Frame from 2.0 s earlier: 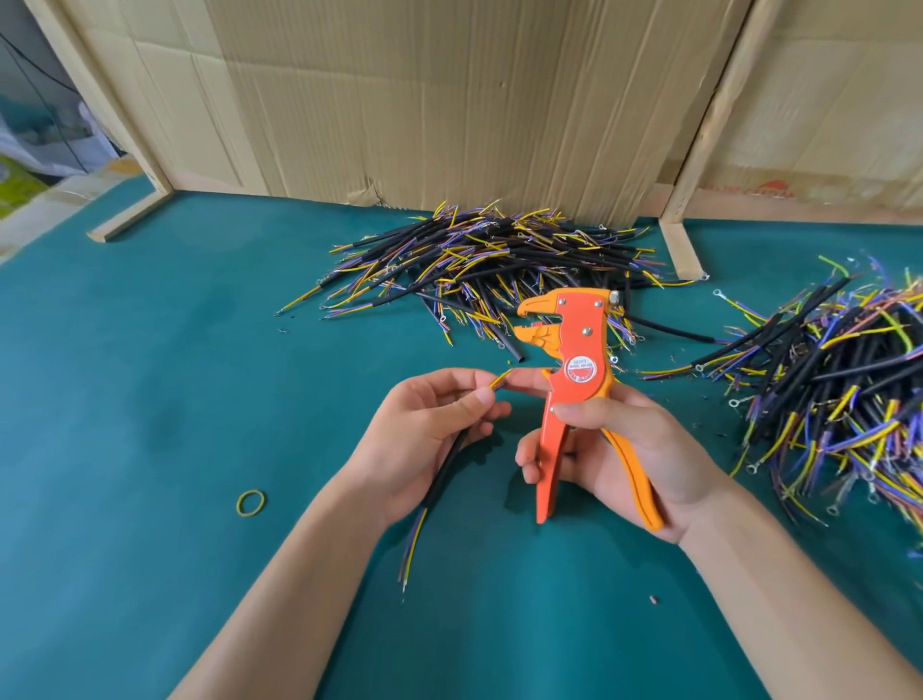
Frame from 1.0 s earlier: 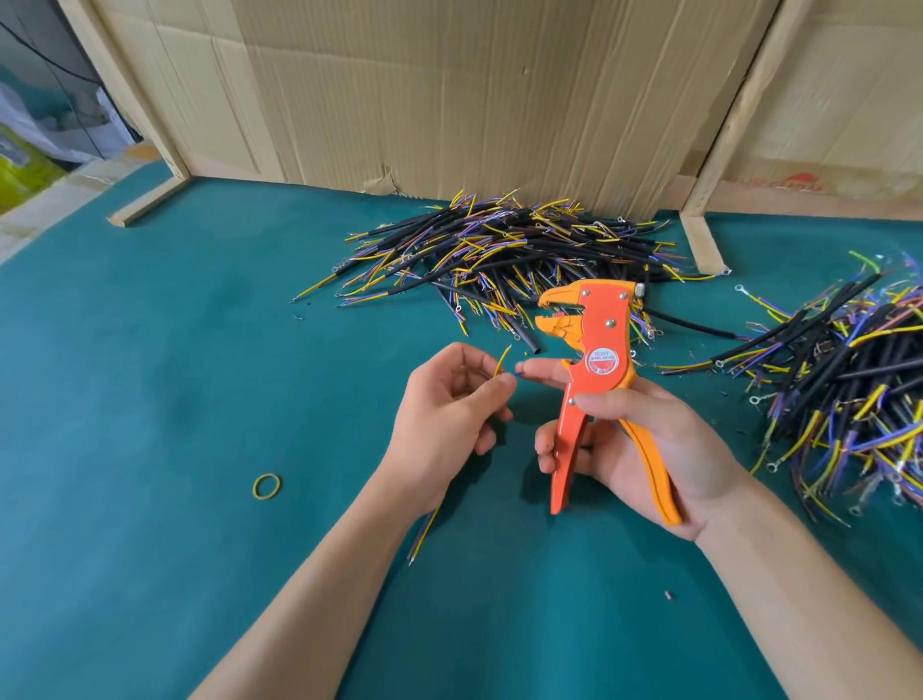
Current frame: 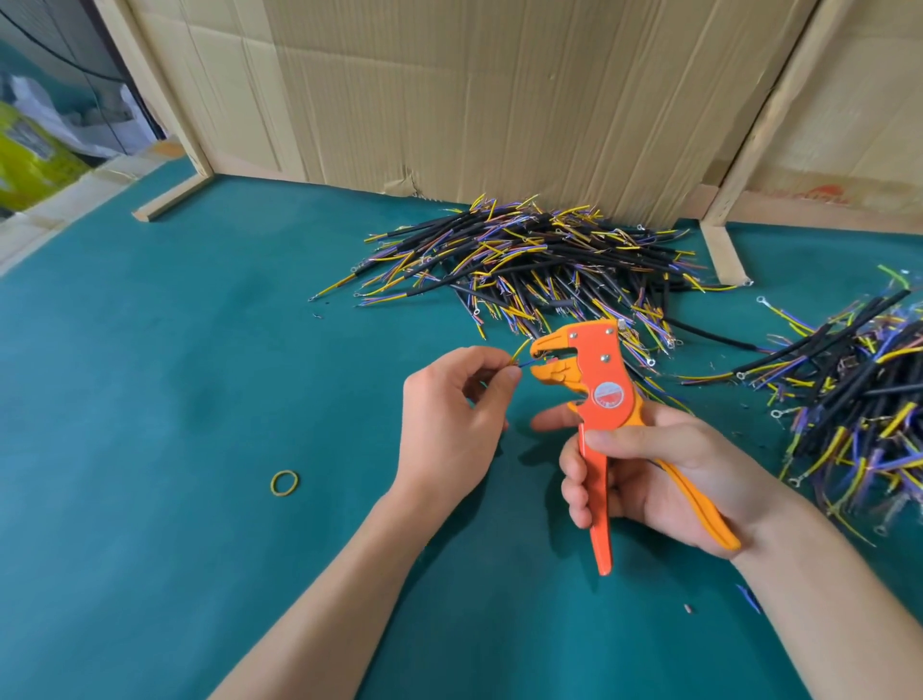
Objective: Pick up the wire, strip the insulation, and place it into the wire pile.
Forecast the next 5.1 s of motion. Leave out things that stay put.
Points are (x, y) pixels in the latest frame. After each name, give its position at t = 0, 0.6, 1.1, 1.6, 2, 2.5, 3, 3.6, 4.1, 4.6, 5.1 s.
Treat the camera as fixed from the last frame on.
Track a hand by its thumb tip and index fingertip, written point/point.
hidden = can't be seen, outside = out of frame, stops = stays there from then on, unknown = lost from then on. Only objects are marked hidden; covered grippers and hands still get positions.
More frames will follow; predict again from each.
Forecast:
orange wire stripper: (610, 410) (614, 409) (626, 394) (644, 379) (633, 380) (640, 370) (654, 363) (632, 367) (606, 377) (594, 379) (598, 371)
black sleeved wire with colored leads: (483, 387) (489, 388) (478, 449) (476, 455) (479, 466) (503, 471) (512, 477) (501, 492) (504, 490) (506, 494) (507, 496)
left hand: (508, 371)/(514, 381) (511, 371)/(518, 380) (509, 378)/(525, 366) (518, 390)/(526, 371) (531, 397)/(530, 380) (564, 414)/(560, 383) (574, 412)/(575, 369) (567, 401)/(586, 379) (553, 393)/(557, 410) (555, 409)/(562, 408) (562, 408)/(569, 396)
right hand: (574, 444)/(532, 430) (576, 409)/(542, 441) (592, 379)/(549, 418) (597, 407)/(560, 379) (585, 414)/(555, 377) (578, 405)/(584, 376) (582, 387)/(602, 362) (577, 394)/(580, 361) (565, 393)/(562, 367) (575, 410)/(565, 394) (576, 407)/(568, 393)

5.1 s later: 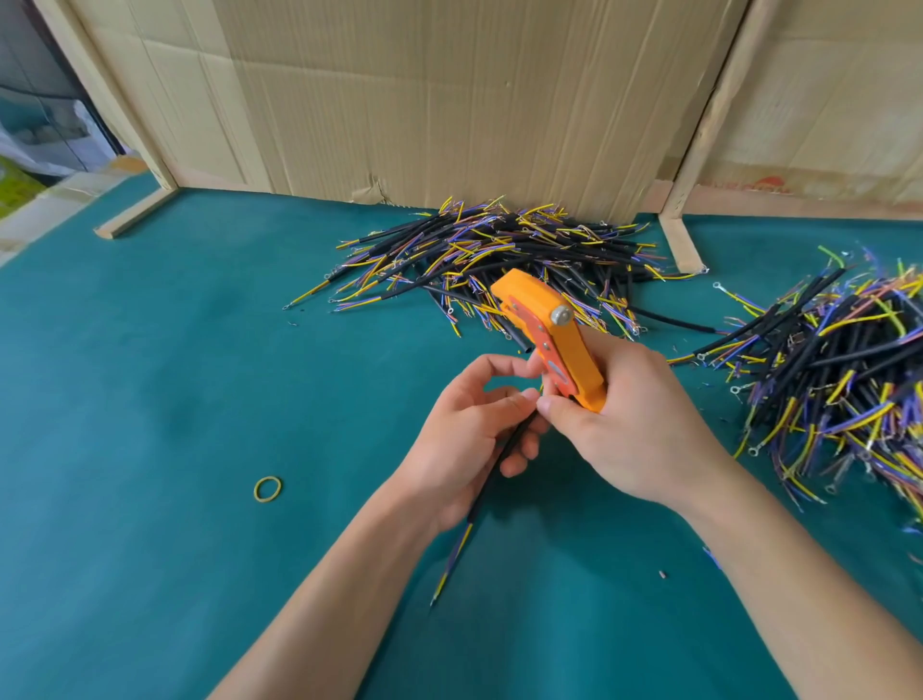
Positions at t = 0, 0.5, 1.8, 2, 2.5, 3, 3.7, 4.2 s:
orange wire stripper: (565, 358) (607, 349) (596, 354) (603, 350) (561, 354) (616, 349) (613, 353) (602, 376)
black sleeved wire with colored leads: (487, 483) (486, 481) (512, 413) (488, 467) (476, 497) (515, 403) (495, 448) (448, 441)
left hand: (535, 396)/(541, 383) (545, 401)/(557, 389) (531, 389)/(549, 372) (537, 396)/(556, 384) (537, 411)/(543, 407) (548, 399)/(554, 380) (538, 381)/(562, 369) (474, 358)/(492, 370)
right hand: (548, 394)/(538, 380) (559, 371)/(560, 348) (559, 369)/(558, 357) (563, 367)/(561, 350) (553, 381)/(545, 370) (567, 372)/(571, 360) (554, 378)/(565, 367) (556, 408)/(548, 378)

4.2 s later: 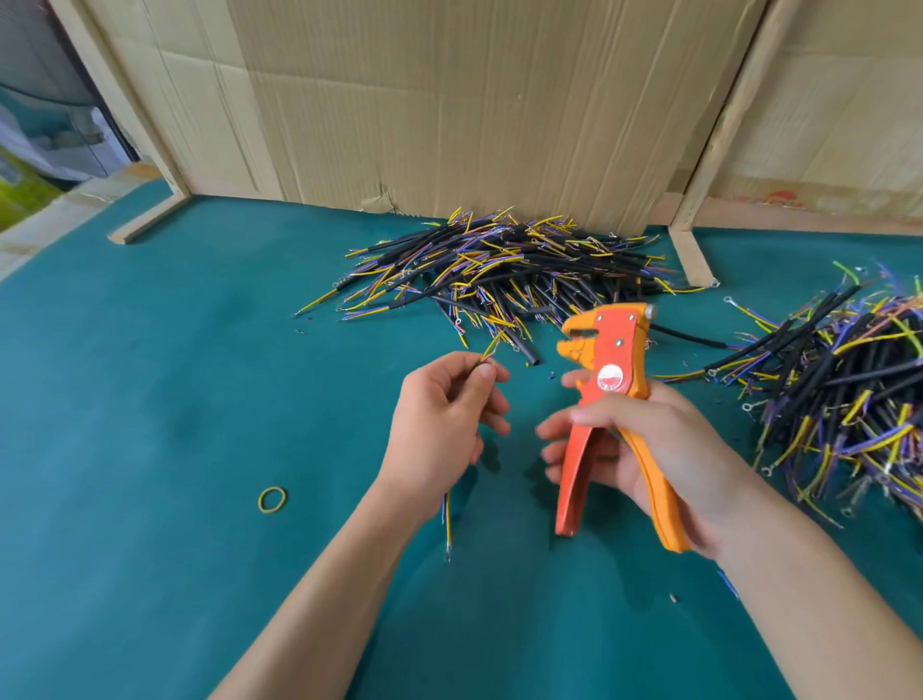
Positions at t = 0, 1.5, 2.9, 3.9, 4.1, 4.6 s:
orange wire stripper: (611, 393) (600, 425) (633, 406) (591, 401) (587, 401) (654, 369)
black sleeved wire with colored leads: (454, 455) (492, 398) (465, 479) (479, 474) (471, 476) (461, 471)
left hand: (481, 371)/(500, 383) (503, 388)/(507, 395) (524, 397)/(542, 386) (528, 377)/(549, 385) (514, 374)/(542, 395) (491, 365)/(516, 378)
right hand: (565, 425)/(556, 393) (560, 471)/(535, 434) (602, 464)/(588, 443) (553, 435)/(532, 415) (552, 432)/(523, 406) (635, 354)/(584, 350)

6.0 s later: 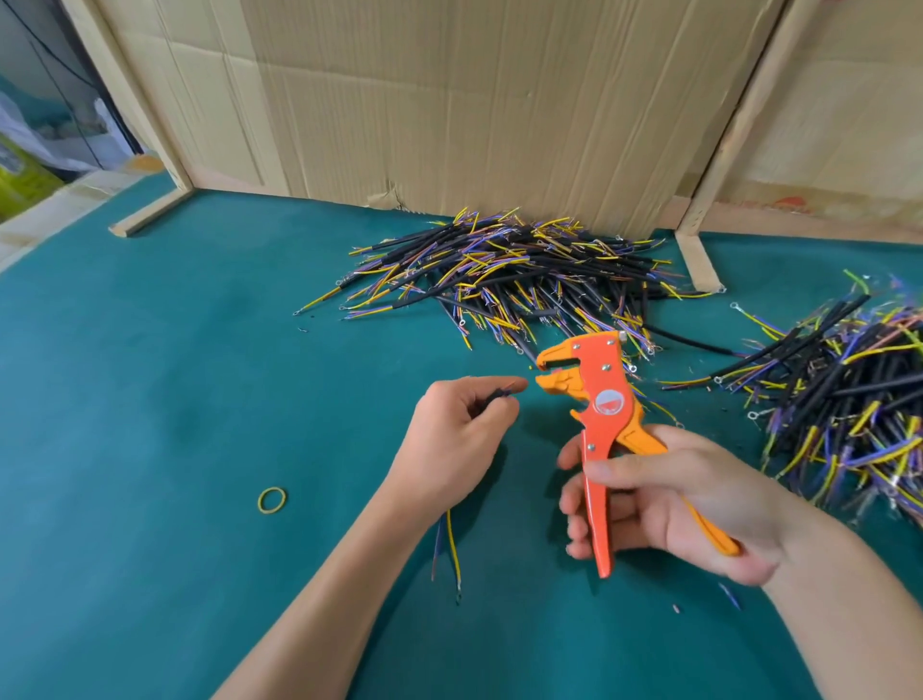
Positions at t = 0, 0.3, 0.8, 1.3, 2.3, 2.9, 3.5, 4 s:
orange wire stripper: (610, 417) (609, 429) (610, 427) (619, 409) (605, 422) (601, 418) stops
black sleeved wire with colored leads: (457, 476) (454, 480) (457, 476) (460, 462) (468, 414) (458, 405) (474, 401) (472, 401)
left hand: (507, 400)/(531, 384) (511, 405)/(544, 376) (513, 403)/(523, 420) (504, 385)/(511, 384) (511, 394)/(516, 391) (498, 382)/(503, 381) (490, 380)/(491, 375) (494, 381)/(496, 375)
right hand: (582, 487)/(559, 475) (586, 515)/(567, 489) (574, 515)/(594, 499) (581, 498)/(598, 473) (566, 508)/(583, 486) (581, 495)/(546, 464) (554, 506)/(550, 480) (558, 502)/(560, 483)

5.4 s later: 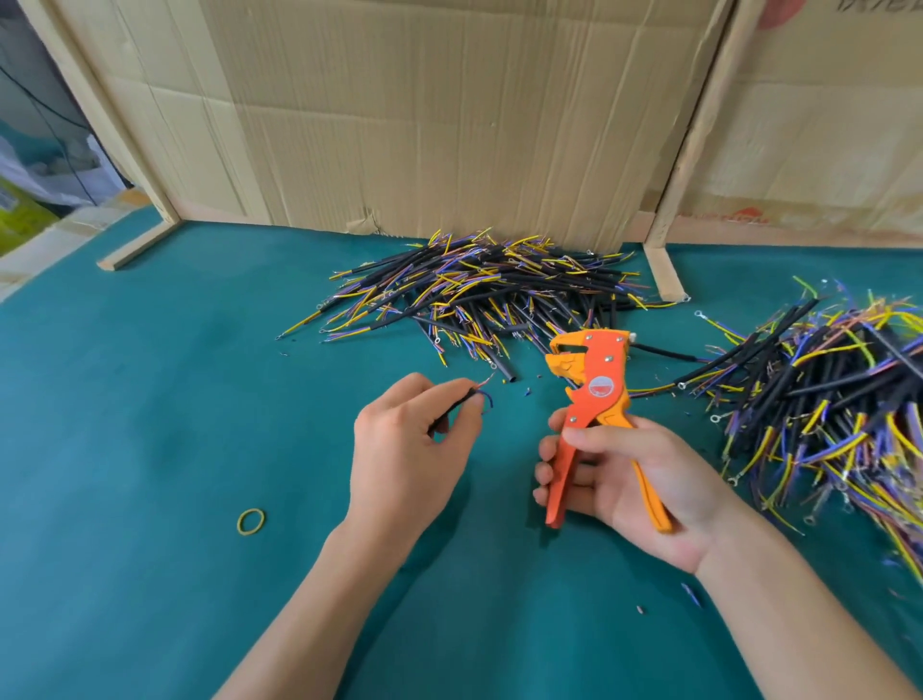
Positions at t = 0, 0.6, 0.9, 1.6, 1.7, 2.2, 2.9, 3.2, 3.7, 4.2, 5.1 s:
orange wire stripper: (597, 403) (609, 466) (645, 480) (624, 393) (620, 392) (627, 386) (676, 359) (660, 358) (658, 358) (678, 352) (608, 376)
black sleeved wire with colored leads: (444, 416) (717, 296) (820, 303) hidden hidden hidden hidden hidden hidden hidden hidden
black sleeved wire with colored leads: hidden hidden hidden (468, 309) (473, 327) (550, 411) (551, 404) (526, 386) (537, 391) (549, 429) (430, 384)
left hand: (473, 394)/(481, 395) (738, 276)/(674, 327) (801, 282)/(738, 312) (470, 341)/(477, 340) (484, 359)/(492, 359) (559, 496)/(552, 502) (520, 453)/(525, 437) (490, 426)/(493, 444) (496, 452)/(503, 438) (493, 490)/(501, 484) (366, 357)/(365, 353)
right hand: (557, 443)/(542, 425) (557, 451)/(544, 427) (568, 439)/(541, 422) (589, 422)/(560, 405) (584, 419)/(557, 404) (608, 416)/(546, 400) (640, 380)/(599, 359) (628, 384)/(587, 364) (624, 389)/(586, 363) (639, 386)/(588, 348) unknown

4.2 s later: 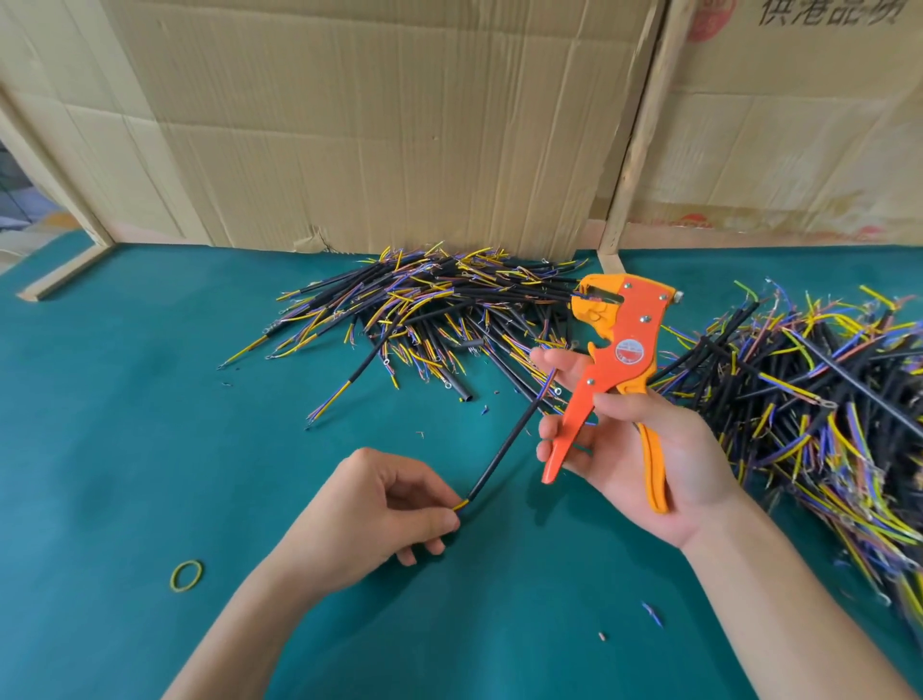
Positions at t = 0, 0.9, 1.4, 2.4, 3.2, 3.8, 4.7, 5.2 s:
orange wire stripper: (625, 367) (556, 395) (516, 412) (517, 414) (525, 409) (503, 424) (518, 419) (540, 416)
black sleeved wire with colored leads: (503, 450) (379, 411) (352, 503) (384, 507) (385, 513) (388, 522) (398, 525) (364, 525)
left hand: (449, 519)/(455, 512) (308, 386)/(306, 383) (383, 399)/(383, 399) (431, 439)/(432, 424) (424, 432)/(419, 429) (429, 427)/(423, 437) (444, 454)/(454, 435) (431, 439)/(436, 434)

